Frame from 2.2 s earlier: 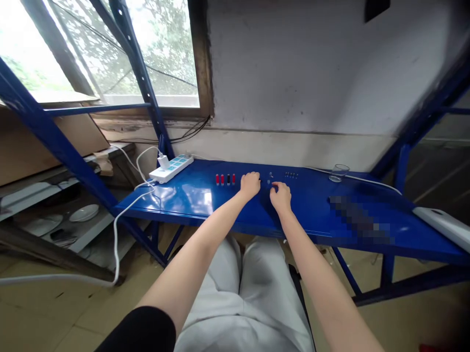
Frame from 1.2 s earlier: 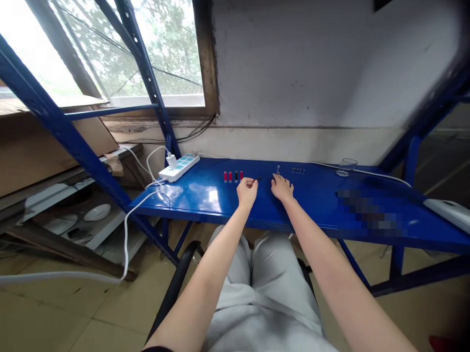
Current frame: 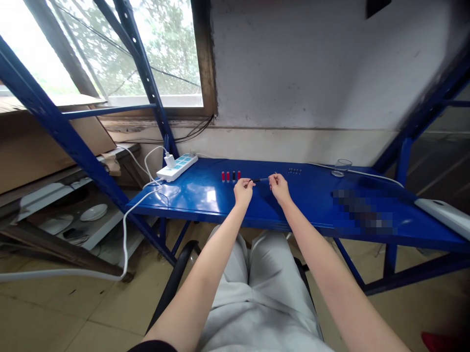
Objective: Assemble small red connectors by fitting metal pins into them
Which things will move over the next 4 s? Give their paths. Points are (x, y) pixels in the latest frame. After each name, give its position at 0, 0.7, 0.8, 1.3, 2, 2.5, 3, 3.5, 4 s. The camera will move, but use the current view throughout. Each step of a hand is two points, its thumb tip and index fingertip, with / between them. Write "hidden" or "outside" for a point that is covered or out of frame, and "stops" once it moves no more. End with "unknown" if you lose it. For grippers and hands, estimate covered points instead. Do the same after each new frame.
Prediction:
small black connector: (255, 182) (260, 185) (262, 186) (260, 184) (253, 176) (244, 177) stops
left hand: (252, 182)/(252, 181) (258, 184)/(258, 182) (259, 185)/(259, 183) (258, 184)/(257, 182) (231, 181)/(230, 177) (230, 183)/(229, 178) (237, 179)/(239, 179) (256, 185)/(258, 191) (257, 185)/(258, 192)

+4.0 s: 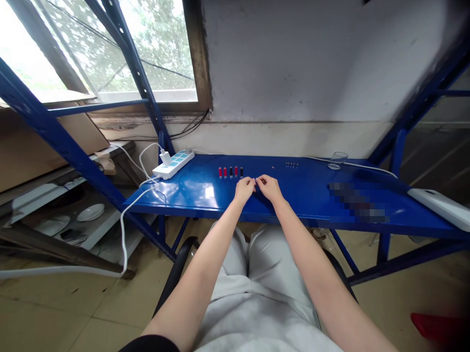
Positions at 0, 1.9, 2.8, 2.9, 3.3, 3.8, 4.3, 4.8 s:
small black connector: (242, 171) (247, 176) (251, 174) (250, 175) (249, 175) (248, 177) stops
left hand: (254, 180)/(255, 186) (242, 171)/(240, 170) (250, 172)/(252, 171) (250, 174)/(250, 172) (249, 177)/(249, 174) (247, 174)/(248, 178) (244, 171)/(245, 185) (241, 171)/(242, 185)
right hand: (258, 179)/(256, 183) (247, 178)/(246, 178) (260, 170)/(261, 180) (259, 171)/(260, 181) (258, 172)/(258, 181) (257, 173)/(257, 182) stops

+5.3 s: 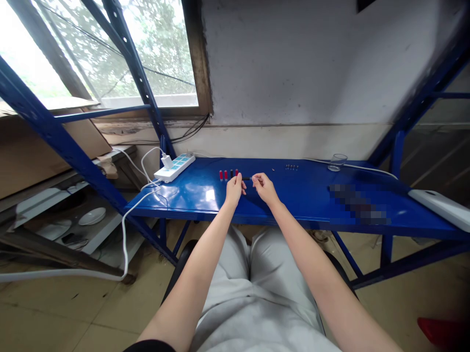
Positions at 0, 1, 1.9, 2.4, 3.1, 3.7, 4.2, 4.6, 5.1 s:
small black connector: (246, 179) (248, 182) (251, 183) (262, 171) stops
silvery pin insert: (252, 178) (248, 176) hidden hidden hidden (268, 170) stops
left hand: (241, 173)/(244, 184) (250, 178)/(250, 183) (245, 176)/(246, 178) (244, 178)/(247, 182) (245, 179)/(248, 184) (245, 179)/(248, 184) (235, 177)/(238, 180) (229, 177)/(233, 180) (228, 177)/(232, 179)
right hand: (254, 178)/(253, 179) (252, 179)/(251, 182) (247, 185)/(249, 186) (260, 172)/(262, 175) (262, 171)/(263, 172) (267, 174)/(266, 174) (267, 177)/(268, 175) (259, 181)/(259, 179) (236, 180)/(237, 174)

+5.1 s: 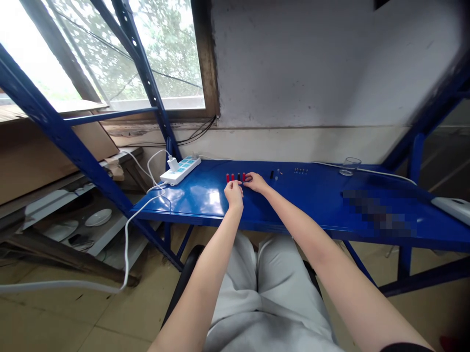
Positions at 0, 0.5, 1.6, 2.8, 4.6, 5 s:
small red connector: (244, 177) (245, 178) (260, 181) (258, 184) (263, 183) (279, 177)
silvery pin insert: hidden hidden hidden (267, 176) (269, 185) hidden
left hand: (237, 181)/(241, 183) (236, 181)/(241, 184) (258, 182)/(257, 179) (253, 178)/(254, 186) (251, 180)/(253, 180) (251, 183)/(254, 183)
right hand: (244, 184)/(244, 177) (243, 183)/(242, 180) (265, 182)/(259, 176) (278, 175)/(272, 185) (259, 187)/(261, 187) (277, 181)/(278, 182)

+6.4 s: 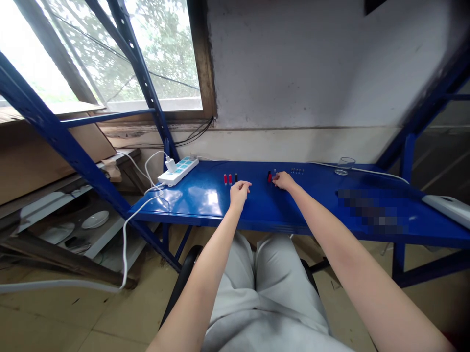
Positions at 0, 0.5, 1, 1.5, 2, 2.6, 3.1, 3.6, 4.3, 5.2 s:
small black connector: (236, 178) (236, 178) (236, 178) (240, 181) (246, 181) (254, 182) (256, 182) stops
left hand: (247, 185)/(252, 185) (248, 185)/(252, 185) (229, 182)/(231, 181) (242, 181)/(242, 178) (241, 178)/(236, 169) (252, 178)/(255, 178) (255, 181)/(256, 180) stops
right hand: (272, 182)/(273, 182) (272, 180)/(274, 184) (272, 183)/(274, 182) (270, 177)/(266, 179) (265, 184)/(261, 187) (265, 184)/(264, 188) (266, 182)/(266, 189) (267, 183)/(266, 187) (268, 182)/(267, 185) (266, 182)/(266, 190)

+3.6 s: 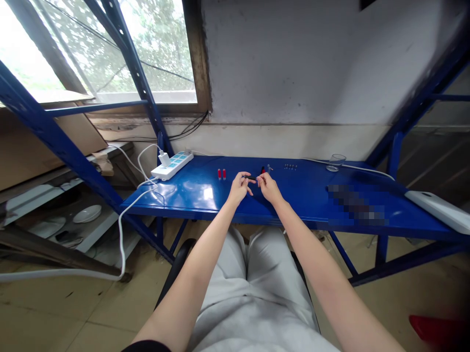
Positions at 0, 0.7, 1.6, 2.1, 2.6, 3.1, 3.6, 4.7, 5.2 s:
left hand: (248, 179)/(250, 175) (249, 179)/(249, 176) (248, 178)/(249, 177) (248, 178)/(248, 179) (247, 177)/(247, 177) (246, 177)/(247, 179) (243, 175)/(244, 184) (245, 176)/(247, 177) (243, 174)/(244, 182)

